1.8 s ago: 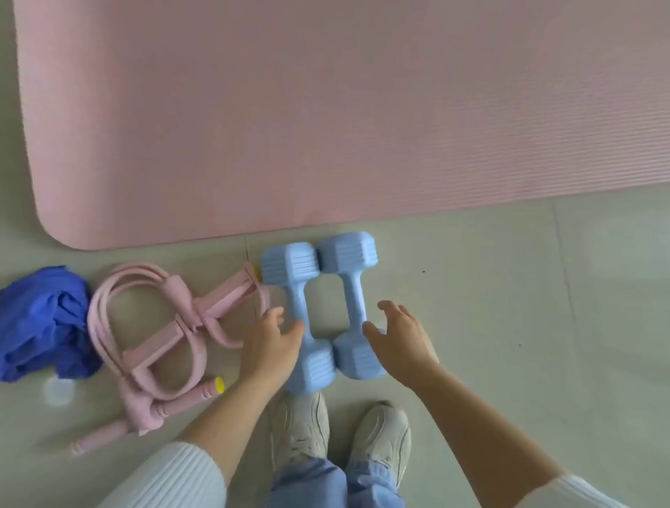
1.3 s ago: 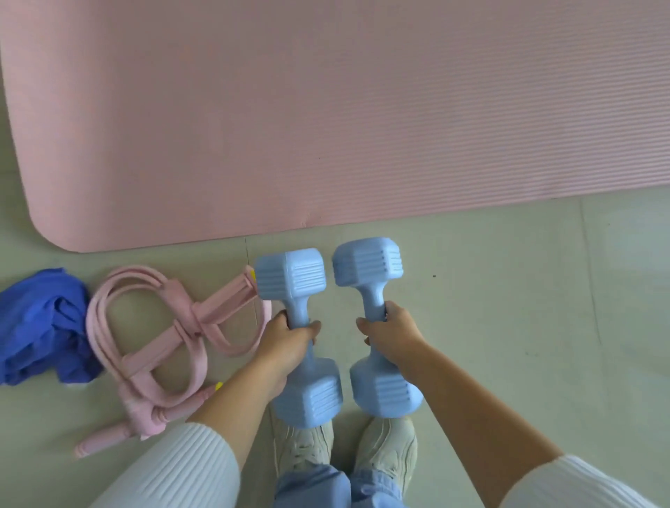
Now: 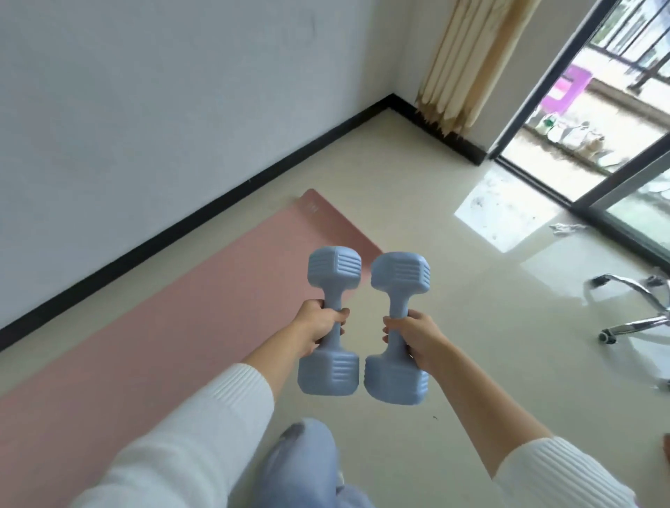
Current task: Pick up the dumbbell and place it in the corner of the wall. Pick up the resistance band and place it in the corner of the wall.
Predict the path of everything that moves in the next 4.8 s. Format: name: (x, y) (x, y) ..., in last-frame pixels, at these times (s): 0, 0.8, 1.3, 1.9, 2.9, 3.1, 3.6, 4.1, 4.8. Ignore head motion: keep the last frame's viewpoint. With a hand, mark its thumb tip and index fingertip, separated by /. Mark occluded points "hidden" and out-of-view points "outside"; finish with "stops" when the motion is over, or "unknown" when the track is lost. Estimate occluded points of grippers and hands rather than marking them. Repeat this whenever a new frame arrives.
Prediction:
light blue dumbbell: (332, 319) (460, 122) (487, 83) (452, 144) (443, 156) stops
light blue dumbbell: (398, 327) (503, 129) (520, 96) (472, 154) (457, 167) (457, 167) (459, 162) stops
left hand: (349, 311)/(344, 315) (469, 120)/(465, 124) (495, 82)/(490, 86) (457, 144)/(453, 146) (446, 156)/(446, 156) (447, 155)/(442, 154) (459, 118)/(455, 118) (480, 65)/(471, 65) (421, 166)/(395, 162)
right hand: (384, 323)/(386, 322) (495, 127)/(495, 130) (514, 94)/(513, 97) (467, 152)/(467, 155) (454, 164)/(454, 166) (455, 162)/(454, 167) (472, 125)/(474, 129) (497, 69)/(495, 70) (423, 145)/(404, 137)

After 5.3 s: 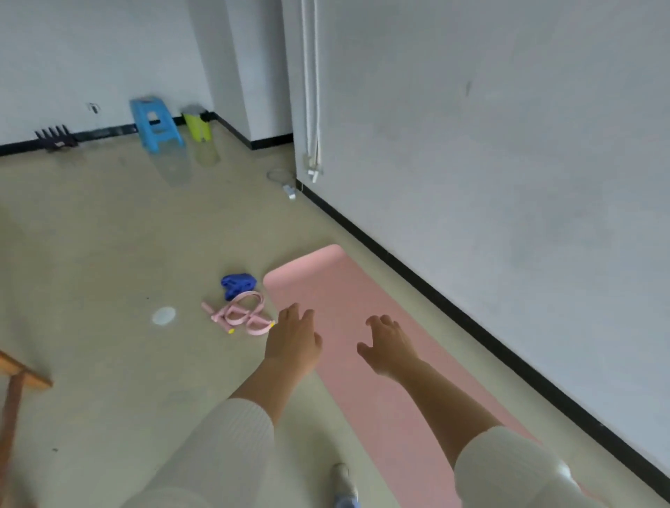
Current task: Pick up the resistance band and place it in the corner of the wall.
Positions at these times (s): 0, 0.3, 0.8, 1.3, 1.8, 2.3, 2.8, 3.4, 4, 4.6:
pink pedal resistance band: (241, 314) (241, 314) (241, 314) (241, 314) (239, 313) (230, 290) (236, 215) (347, 292) outside hidden
left hand: (313, 329)/(311, 307) (261, 276)/(258, 264) (209, 236)/(209, 231) (211, 275)/(211, 273) (222, 316)/(220, 311) (214, 290)/(212, 291) (219, 213)/(218, 211) (339, 261)/(341, 259) outside outside
right hand: (360, 341)/(369, 321) (301, 273)/(309, 260) (238, 239)/(246, 235) (238, 276)/(242, 273) (240, 313)/(243, 307) (236, 287)/(238, 282) (244, 214)/(253, 208) (345, 311)/(353, 305) outside unknown

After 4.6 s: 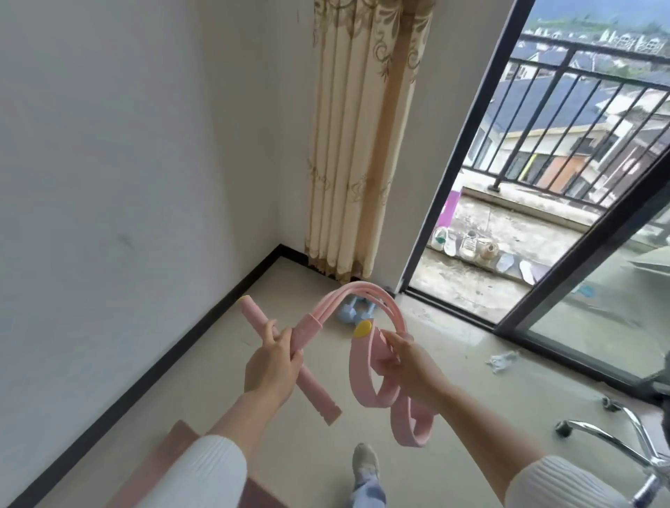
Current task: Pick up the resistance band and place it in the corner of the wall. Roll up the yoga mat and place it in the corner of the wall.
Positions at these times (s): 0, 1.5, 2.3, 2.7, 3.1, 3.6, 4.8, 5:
pink pedal resistance band: (345, 354) (307, 284) (319, 293) stops
left hand: (298, 347)/(292, 334) (285, 279)/(285, 279) (300, 300)/(308, 296) (301, 299)/(308, 296) (294, 285)/(298, 283) (280, 231)/(279, 227) (242, 473)/(210, 462) outside
right hand: (382, 365)/(370, 345) (311, 276)/(307, 270) (316, 282)/(314, 274) (316, 286)/(316, 276) (312, 279)/(314, 274) (295, 228)/(298, 225) (272, 415)/(254, 392) outside/(239, 488)

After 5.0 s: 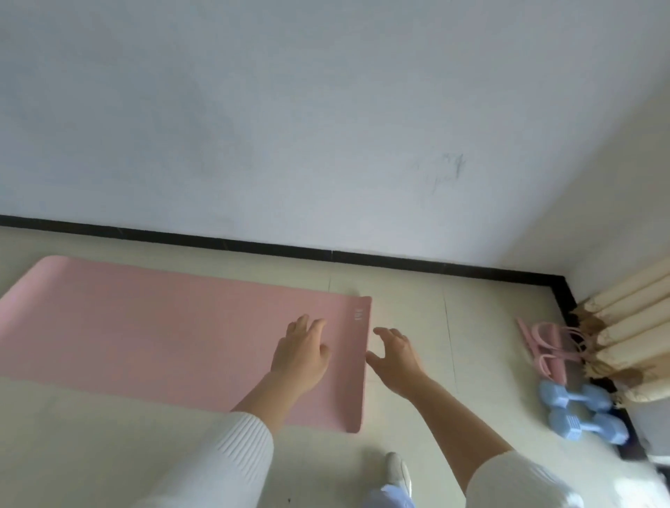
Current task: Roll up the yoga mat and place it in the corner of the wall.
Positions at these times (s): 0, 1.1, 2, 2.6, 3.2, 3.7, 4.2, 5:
pink yoga mat: (188, 340) (188, 340) (262, 340) (269, 348) (286, 355) (279, 355) (265, 355) (243, 351)
left hand: (323, 339)/(323, 315) (283, 347)/(290, 336) (304, 367)/(315, 357) (322, 358)/(330, 350) (330, 349)/(332, 350) (314, 348)/(317, 333) (301, 350)/(298, 336) (270, 344)/(269, 342)
right hand: (367, 351)/(376, 327) (306, 358)/(318, 350) (358, 369)/(359, 372) (333, 365)/(345, 368) (324, 365)/(324, 363) (312, 367)/(324, 361) (304, 362)/(316, 348) (284, 353)/(287, 345)

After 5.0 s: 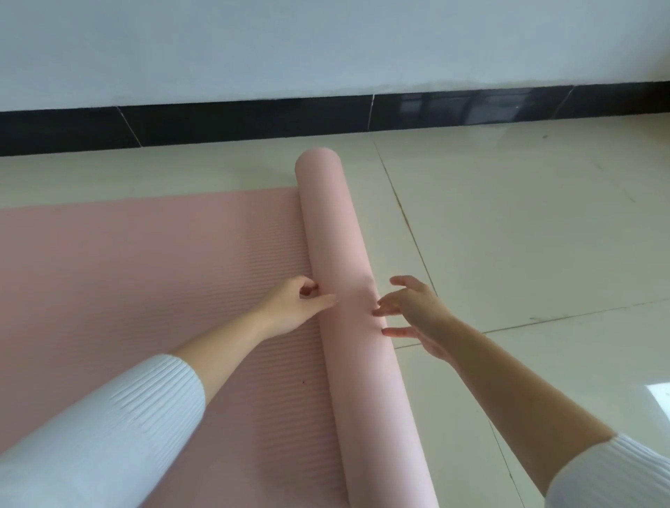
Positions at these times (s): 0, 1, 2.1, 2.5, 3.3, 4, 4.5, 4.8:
pink yoga mat: (351, 309) (221, 318) (61, 344) (24, 360) (203, 325) (397, 299) (355, 291) (349, 293)
left hand: (336, 298)/(327, 294) (173, 338)/(174, 296) (3, 351)/outside outside (157, 337)/(154, 312) (387, 314)/(370, 277) (351, 300)/(332, 300) (341, 299)/(327, 298)
right hand: (387, 308)/(381, 287) (237, 287)/(226, 290) (35, 303)/(14, 303) outside/(81, 302) (215, 290)/(223, 297) (411, 271)/(415, 273) (356, 271)/(372, 262) (362, 272)/(367, 263)

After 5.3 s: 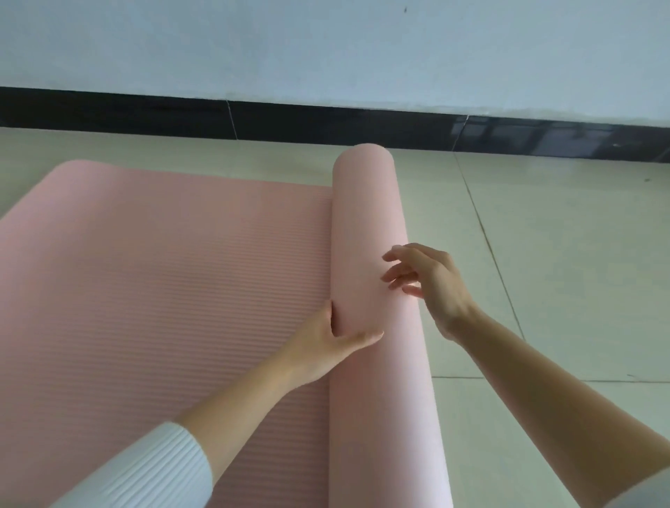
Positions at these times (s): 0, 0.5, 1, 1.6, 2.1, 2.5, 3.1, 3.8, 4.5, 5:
pink yoga mat: (375, 309) (295, 317) (207, 312) (89, 310) outside outside (40, 309) (225, 109) hidden hidden
left hand: (380, 331)/(364, 303) (267, 318)/(271, 282) (169, 313)/(187, 282) (62, 295)/(55, 277) outside outside outside (141, 87)/(136, 29) unknown
right hand: (395, 249)/(382, 262) (310, 248)/(302, 267) (217, 253)/(216, 262) (112, 261)/(105, 264) (67, 264)/(54, 252) outside/(84, 253) (115, 241)/(141, 282) (289, 35)/(285, 76) unknown

